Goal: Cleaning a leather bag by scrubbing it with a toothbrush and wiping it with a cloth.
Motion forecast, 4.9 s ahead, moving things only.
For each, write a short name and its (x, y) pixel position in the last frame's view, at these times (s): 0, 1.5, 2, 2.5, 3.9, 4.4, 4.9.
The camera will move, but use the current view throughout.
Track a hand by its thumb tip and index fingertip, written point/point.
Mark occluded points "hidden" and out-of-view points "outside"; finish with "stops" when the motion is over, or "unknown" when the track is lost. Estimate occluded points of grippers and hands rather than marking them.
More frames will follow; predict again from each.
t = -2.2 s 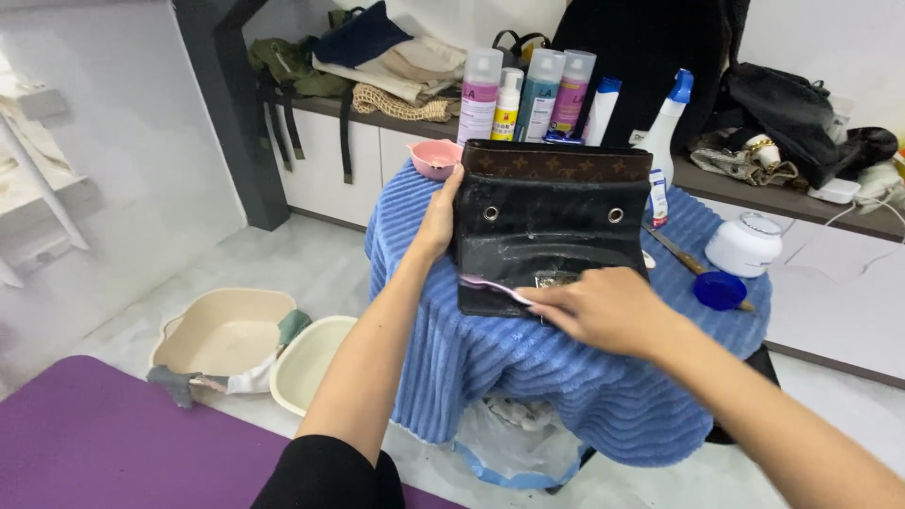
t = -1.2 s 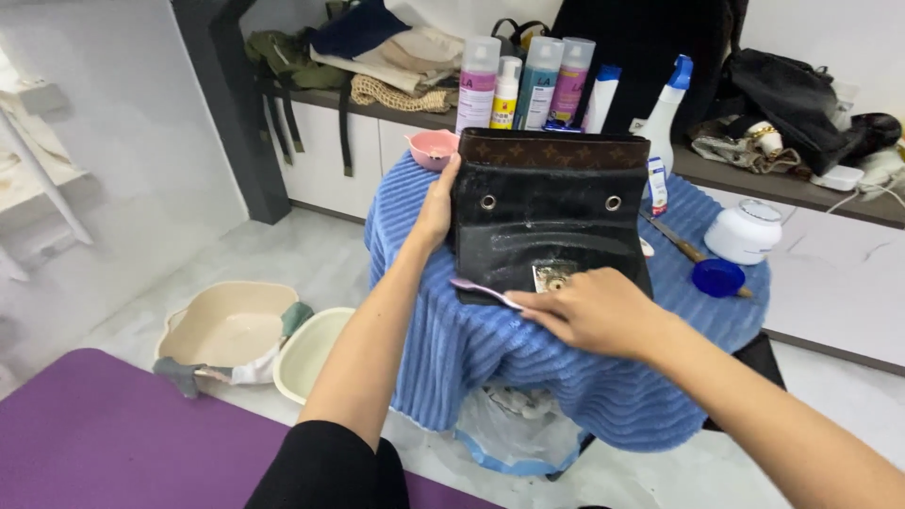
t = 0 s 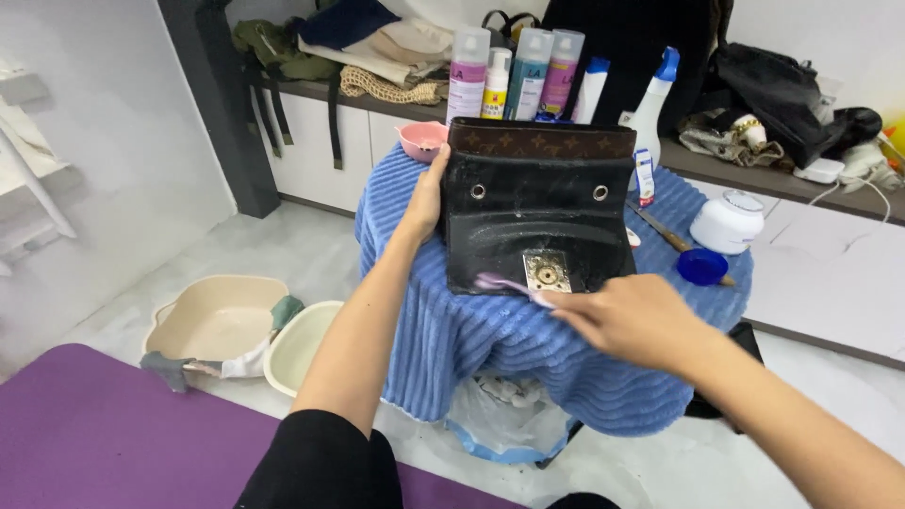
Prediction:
purple and white toothbrush: (532, 294) (608, 266) (585, 293) (604, 297) (581, 322) (638, 309) (632, 321)
right hand: (560, 313)/(548, 304) (635, 284)/(621, 271) (614, 316)/(603, 300) (631, 319)/(613, 301) (609, 348)/(592, 330) (662, 334)/(653, 315) (661, 348)/(649, 332)

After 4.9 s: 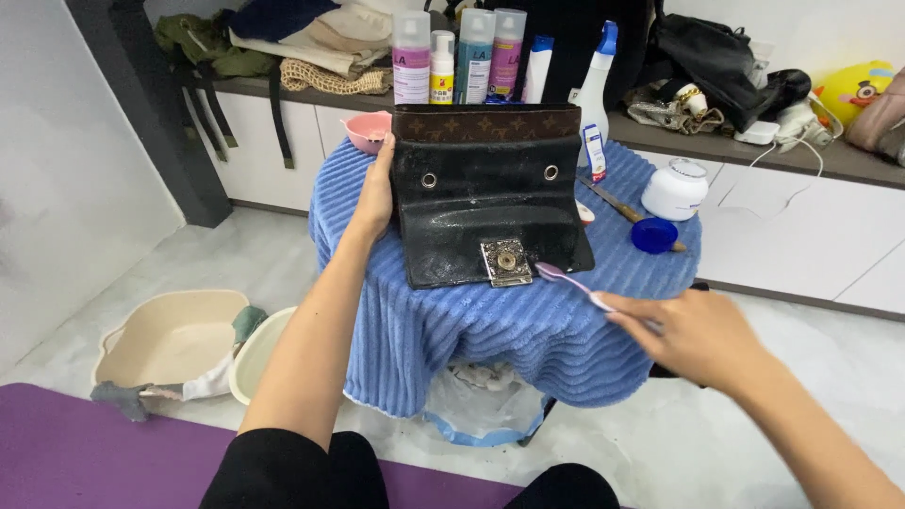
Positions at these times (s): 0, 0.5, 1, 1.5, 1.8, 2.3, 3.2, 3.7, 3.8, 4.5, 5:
purple and white toothbrush: (588, 293) (627, 278) (628, 282) (610, 275) (603, 264) (596, 265) (610, 273) (608, 254) (589, 251) (607, 243) (598, 229)
left hand: (386, 140)/(412, 143) (385, 142)/(409, 142) (384, 140)/(409, 145) (387, 141)/(414, 145) (386, 141)/(413, 146) (388, 142)/(416, 150) (388, 142)/(414, 152) stops
right hand: (617, 316)/(605, 302) (646, 297)/(645, 283) (655, 306)/(643, 294) (632, 298)/(627, 287) (622, 284)/(613, 272) (618, 290)/(611, 277) (630, 298)/(621, 284) (624, 276)/(616, 264) (603, 271)/(594, 259) (620, 265)/(612, 254) (610, 248)/(606, 237)

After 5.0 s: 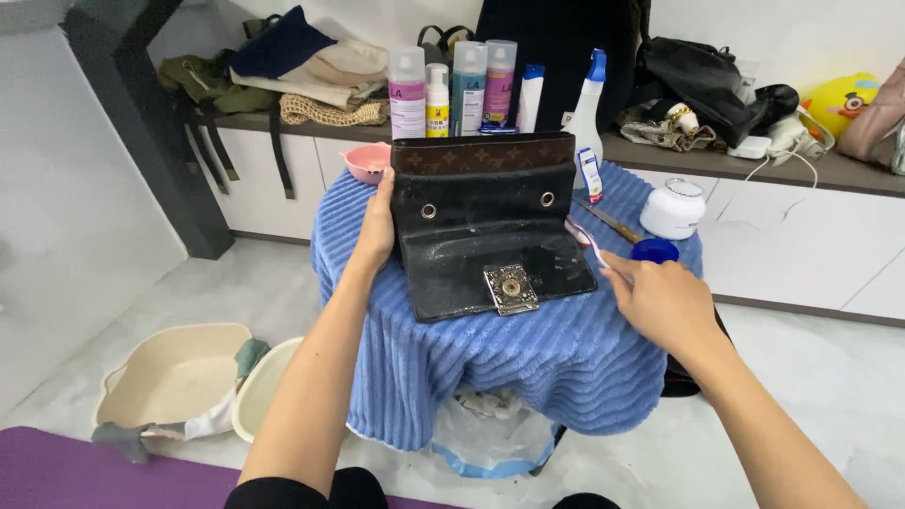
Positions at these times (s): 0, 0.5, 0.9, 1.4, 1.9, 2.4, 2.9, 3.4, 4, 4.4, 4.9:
purple and white toothbrush: (598, 253) (576, 258) (553, 279) (553, 257) (485, 249) (549, 253) (553, 258) (544, 274) (509, 302) (520, 296) (530, 205)
right hand: (611, 272)/(606, 261) (591, 284)/(585, 273) (573, 298)/(561, 287) (566, 276)/(560, 270) (525, 274)/(499, 255) (572, 282)/(553, 262) (569, 295)/(556, 277) (559, 310)/(544, 298) (528, 339)/(521, 328) (545, 326)/(529, 308) (548, 242)/(534, 216)

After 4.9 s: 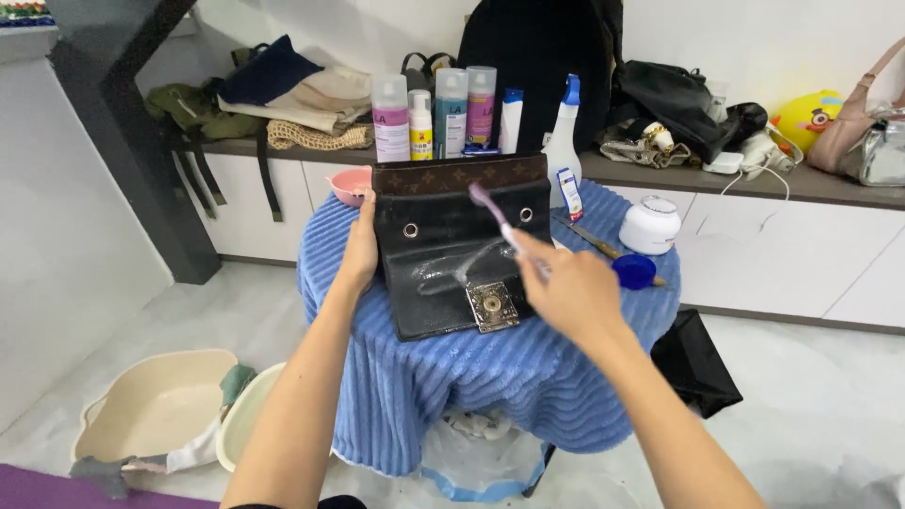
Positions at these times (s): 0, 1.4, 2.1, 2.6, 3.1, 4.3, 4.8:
purple and white toothbrush: (505, 226) (551, 215) (478, 249) (574, 216) (569, 221) (544, 227) (452, 235)
right hand: (523, 262)/(510, 237) (570, 238)/(561, 224) (500, 276)/(482, 256) (582, 245)/(576, 228) (580, 255)/(575, 231) (549, 260)/(544, 236) (470, 273)/(456, 244)

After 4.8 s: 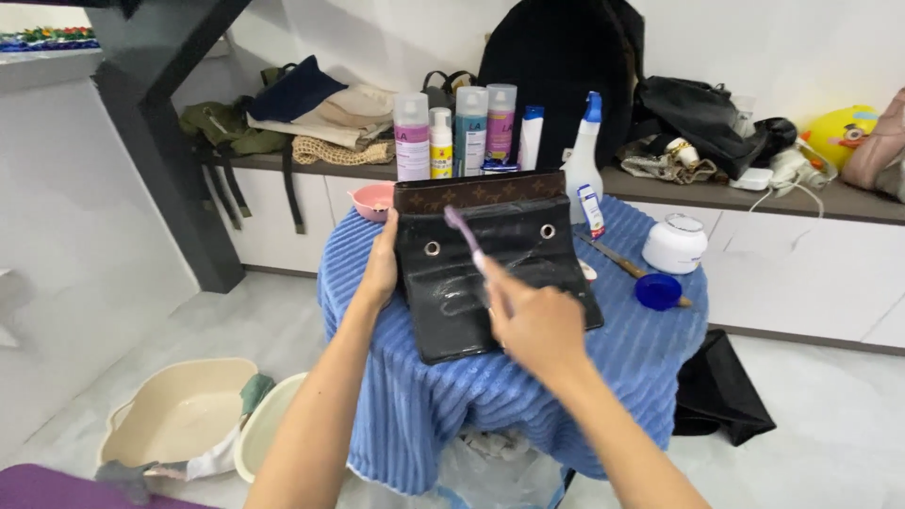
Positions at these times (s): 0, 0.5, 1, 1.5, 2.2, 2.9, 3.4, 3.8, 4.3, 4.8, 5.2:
purple and white toothbrush: (477, 254) (449, 251) (538, 247) (615, 232) (584, 232) (572, 237) (573, 236) (581, 226) (580, 233) (566, 244) (574, 213)
right hand: (494, 294)/(481, 264) (468, 286)/(455, 258) (548, 282)/(539, 255) (634, 265)/(625, 244) (600, 234)/(595, 233) (586, 235)/(589, 242) (590, 232)/(592, 238) (606, 223)/(600, 230) (592, 232)/(599, 238) (581, 243)/(590, 245) (592, 211)/(596, 219)

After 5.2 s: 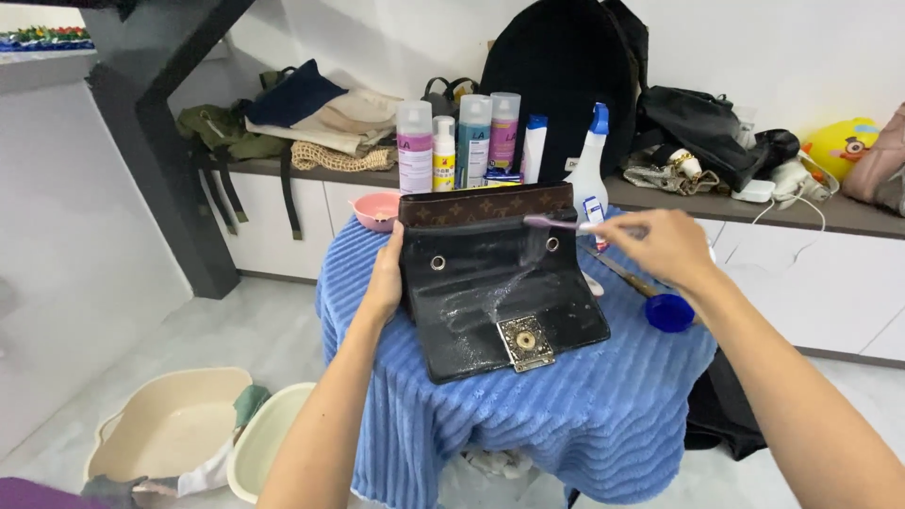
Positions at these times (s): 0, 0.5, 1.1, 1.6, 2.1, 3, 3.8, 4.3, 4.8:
purple and white toothbrush: (580, 226) (579, 218) (547, 267) (556, 260) (577, 242) (539, 295) (547, 241) (532, 239) (524, 238)
right hand: (599, 224)/(603, 232) (596, 227)/(598, 229) (560, 265)/(571, 266) (570, 257)/(580, 264) (595, 246)/(606, 248) (557, 294)/(569, 304) (558, 242)/(572, 256) (545, 243)/(559, 251) (541, 244)/(556, 251)

